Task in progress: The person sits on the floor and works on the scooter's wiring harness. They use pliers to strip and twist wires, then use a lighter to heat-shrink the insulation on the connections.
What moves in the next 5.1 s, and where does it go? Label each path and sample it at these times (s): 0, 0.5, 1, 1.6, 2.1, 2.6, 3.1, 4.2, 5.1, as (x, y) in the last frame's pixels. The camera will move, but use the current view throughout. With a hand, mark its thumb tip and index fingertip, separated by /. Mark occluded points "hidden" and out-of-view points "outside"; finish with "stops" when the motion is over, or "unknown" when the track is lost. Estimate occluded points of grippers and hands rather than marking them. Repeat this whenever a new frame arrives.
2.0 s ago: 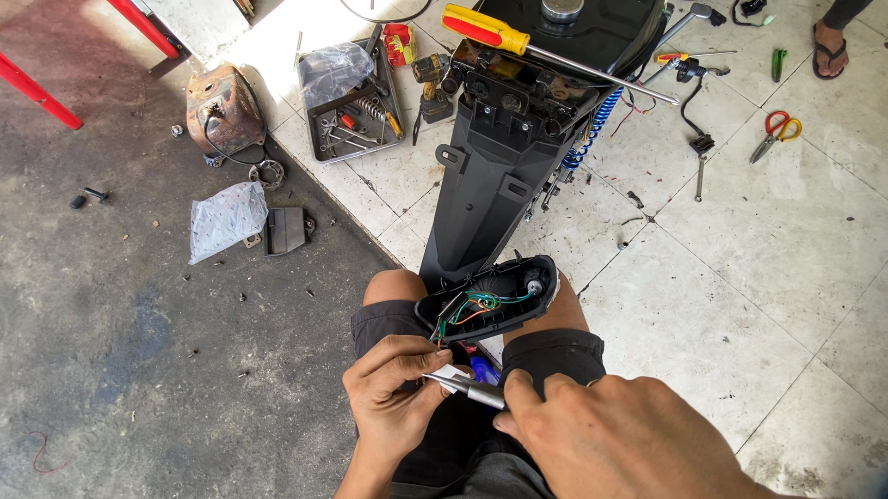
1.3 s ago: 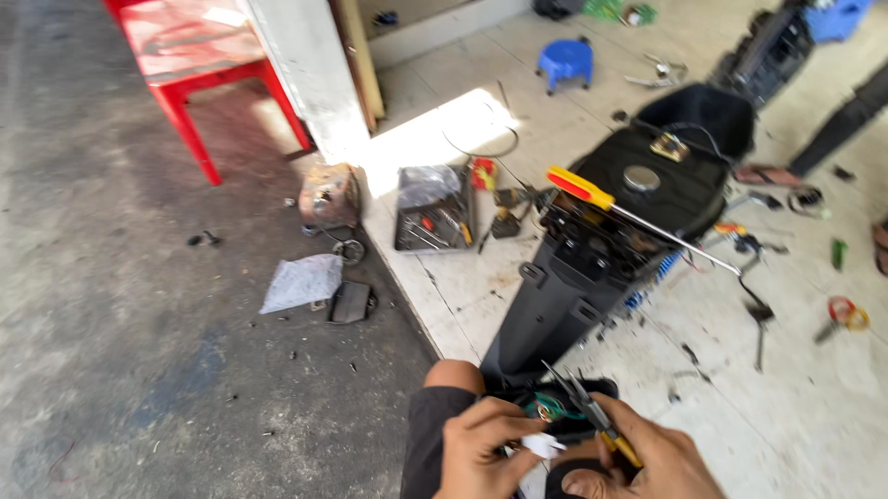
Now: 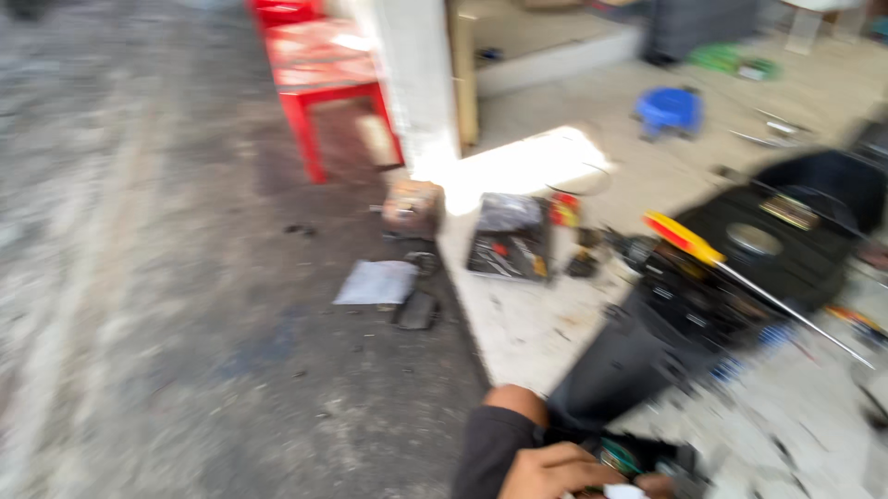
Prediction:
needle-nose pliers with yellow and black handles: hidden hidden hidden outside outside outside (669, 471) (684, 488) outside
white plastic wire connector: (623, 492) (604, 486) (585, 479) (603, 498) (594, 491) (589, 494) (612, 475) outside (588, 477)
black light housing with coloured wires: (631, 459) (614, 451) (635, 456) (666, 459) (668, 461) (665, 459) (660, 451) (643, 451) (643, 445)
left hand: (608, 496)/(621, 481) (582, 479)/(598, 453) (580, 474)/(588, 465) (594, 490)/(601, 481) (588, 484)/(587, 473) (581, 486)/(587, 483) (603, 478)/(603, 458) (623, 498)/(645, 487) (583, 469)/(593, 464)

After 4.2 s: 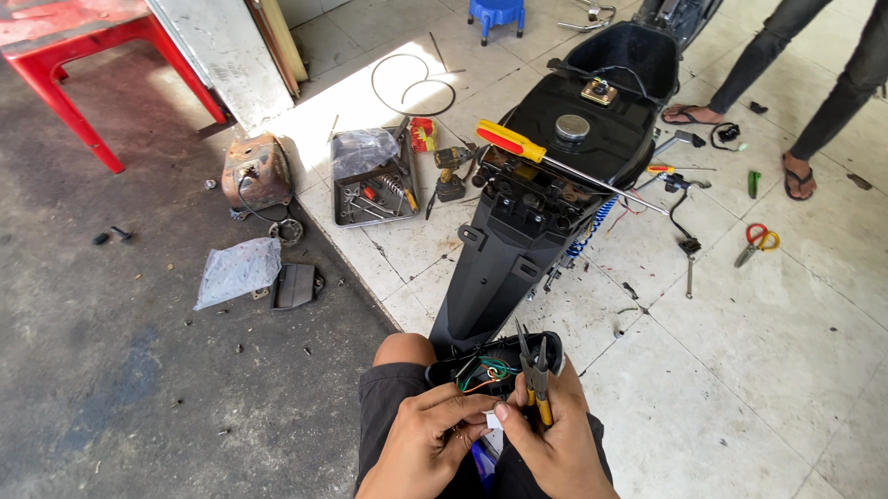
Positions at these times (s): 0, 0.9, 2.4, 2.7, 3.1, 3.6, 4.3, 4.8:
needle-nose pliers with yellow and black handles: (536, 380) (549, 458) (489, 455) (484, 447) (484, 431) (485, 423) (513, 370) (550, 353)
white plastic wire connector: (494, 419) (439, 429) (457, 417) (450, 417) (454, 403) (448, 404) (489, 392) (526, 371)
left hand: (485, 419)/(500, 400) (430, 426)/(443, 411) (453, 417)/(448, 410) (446, 408)/(444, 407) (449, 397)/(443, 396) (441, 399)/(435, 399) (468, 391)/(476, 382) (429, 396)/(427, 381)
right hand: (502, 401)/(518, 405) (564, 476)/(544, 446) (504, 488)/(534, 441) (501, 487)/(534, 462) (500, 459)/(535, 451) (499, 458)/(532, 442) (479, 399)/(492, 375) (520, 376)/(515, 369)

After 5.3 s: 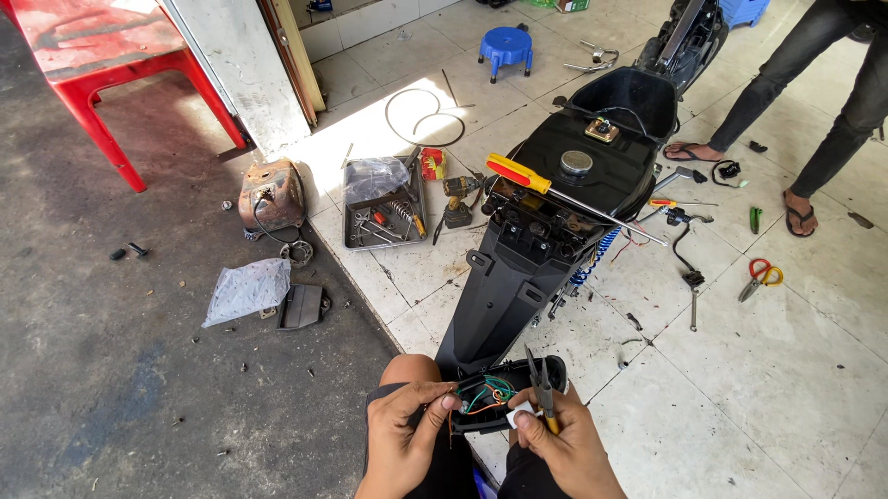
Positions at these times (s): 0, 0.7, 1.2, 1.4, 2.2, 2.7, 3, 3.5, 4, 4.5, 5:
needle-nose pliers with yellow and black handles: (544, 395) (559, 378) (599, 398) (596, 400) (622, 402) (571, 414) (576, 381) (596, 272) (608, 285) (607, 282) (635, 275)
white plastic wire connector: (520, 414) (536, 387) (578, 401) (577, 404) (588, 418) (545, 419) (515, 417) (500, 410) (522, 400) (524, 405) (528, 409)
black light housing with coloured wires: (502, 391) (502, 393) (500, 391) (498, 389) (501, 457) (496, 487) (483, 465) (478, 454) hidden hidden hidden
left hand: (449, 398)/(456, 396) (483, 409)/(470, 362) (393, 390)/(401, 362) (457, 410)/(440, 361) (509, 389)/(517, 416) (534, 415)/(543, 422) (509, 417)/(505, 430) (492, 411)/(497, 420) (513, 401)/(519, 410) (515, 406)/(521, 413) (519, 409)/(525, 417)
right hand: (516, 412)/(512, 409) (526, 398)/(521, 384) (571, 407)/(570, 394) (571, 410)/(572, 412) (584, 420)/(580, 408) (537, 431)/(532, 407) (545, 383)/(542, 376) (583, 258)/(591, 261) (599, 273)/(591, 272) (591, 275)/(594, 262) (607, 263)/(620, 259)

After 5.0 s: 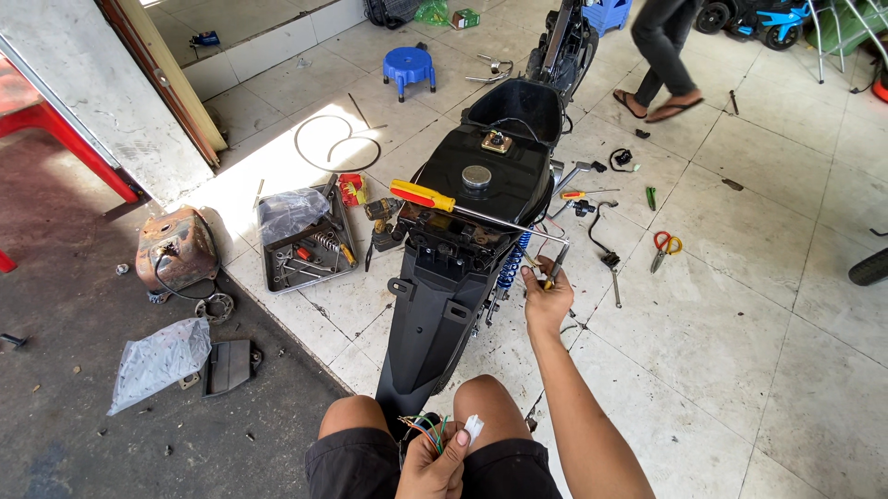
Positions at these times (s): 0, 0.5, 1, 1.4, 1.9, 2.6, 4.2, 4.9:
needle-nose pliers with yellow and black handles: (552, 273) (534, 281) (532, 277) (540, 270) (541, 265) (537, 267) (462, 439) (471, 450)
white plastic wire connector: (473, 427) (478, 433) (492, 401) (501, 351) (501, 351) (498, 360) outside (449, 495)
black light housing with coloured wires: hidden (444, 434) (493, 394) (493, 346) (495, 347) (491, 354) hidden outside
left hand: (464, 429)/(471, 436) (470, 437)/(482, 434) (483, 404)/(490, 408) (495, 352)/(500, 356) (497, 353)/(502, 357) (494, 358)/(497, 365) outside outside
right hand: (525, 266)/(537, 260) (526, 277)/(520, 276) (521, 286)/(512, 285) (531, 281)/(522, 278) (535, 275)/(524, 281) (531, 276)/(520, 286) (439, 449)/(431, 449) outside

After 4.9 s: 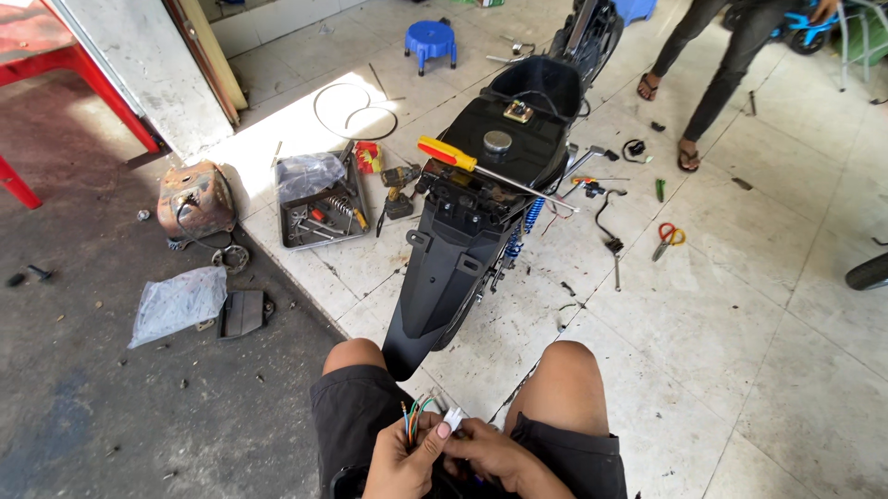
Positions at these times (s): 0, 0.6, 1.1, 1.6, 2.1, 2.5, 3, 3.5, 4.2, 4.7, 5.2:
needle-nose pliers with yellow and black handles: (474, 385) (483, 393) (485, 377) (491, 365) (498, 363) (512, 362) (495, 379) (501, 382) (486, 426) (503, 403) (507, 392)
white plastic wire connector: (452, 419) (453, 406) (457, 395) (461, 382) (468, 377) (480, 371) (461, 387) (465, 390) (452, 407) (464, 400) (468, 392)
black light housing with coloured wires: (423, 485) (409, 474) (415, 461) (408, 463) stops
left hand: (445, 422)/(446, 433) (446, 411)/(447, 424) (425, 398)/(439, 394) (422, 395)/(432, 395) (430, 394)/(426, 375) (430, 389)/(427, 385) (437, 394)/(430, 389) (441, 406)/(436, 397) stops
right hand: (437, 439)/(436, 436) (455, 407)/(442, 398) (463, 392)/(458, 383) (470, 379)/(455, 376) (476, 379)/(467, 372) (490, 375)/(479, 367) (473, 387)/(459, 382) (466, 398)/(466, 381) (453, 407)/(455, 390) (468, 408)/(467, 388) (477, 395)/(469, 384)

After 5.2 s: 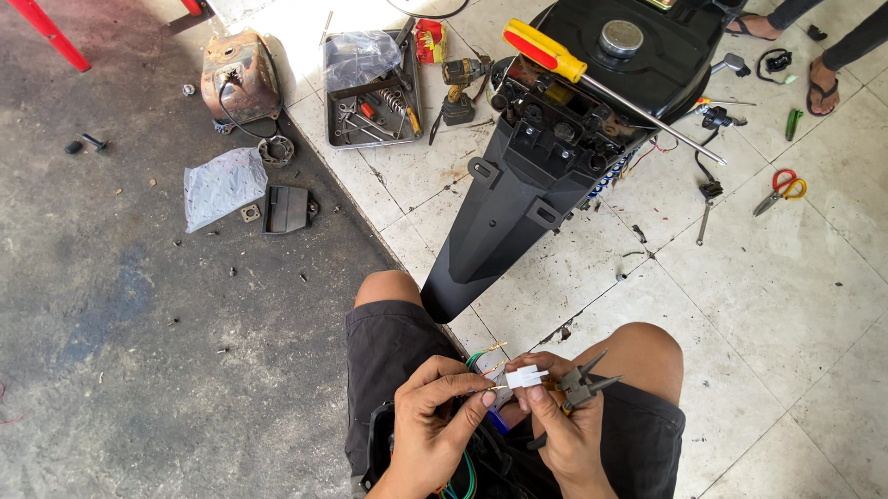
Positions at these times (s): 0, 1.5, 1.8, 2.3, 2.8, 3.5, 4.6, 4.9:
needle-nose pliers with yellow and black handles: (574, 390) (560, 386) (556, 388) (557, 387) (561, 386) (566, 390) (549, 379) (552, 382)
left hand: (492, 392)/(492, 383) (486, 385)/(488, 376) (485, 385)/(487, 376) (486, 386)/(487, 378) (477, 382)/(480, 374) (500, 395)/(488, 369) (468, 388)/(470, 389) (457, 401)/(466, 403)
right hand: (535, 385)/(526, 367) (520, 382)/(515, 359) (517, 382)/(511, 361) (519, 382)/(510, 362) (522, 385)/(515, 363) (528, 390)/(524, 367) (518, 387)/(507, 371) (519, 389)/(508, 374)

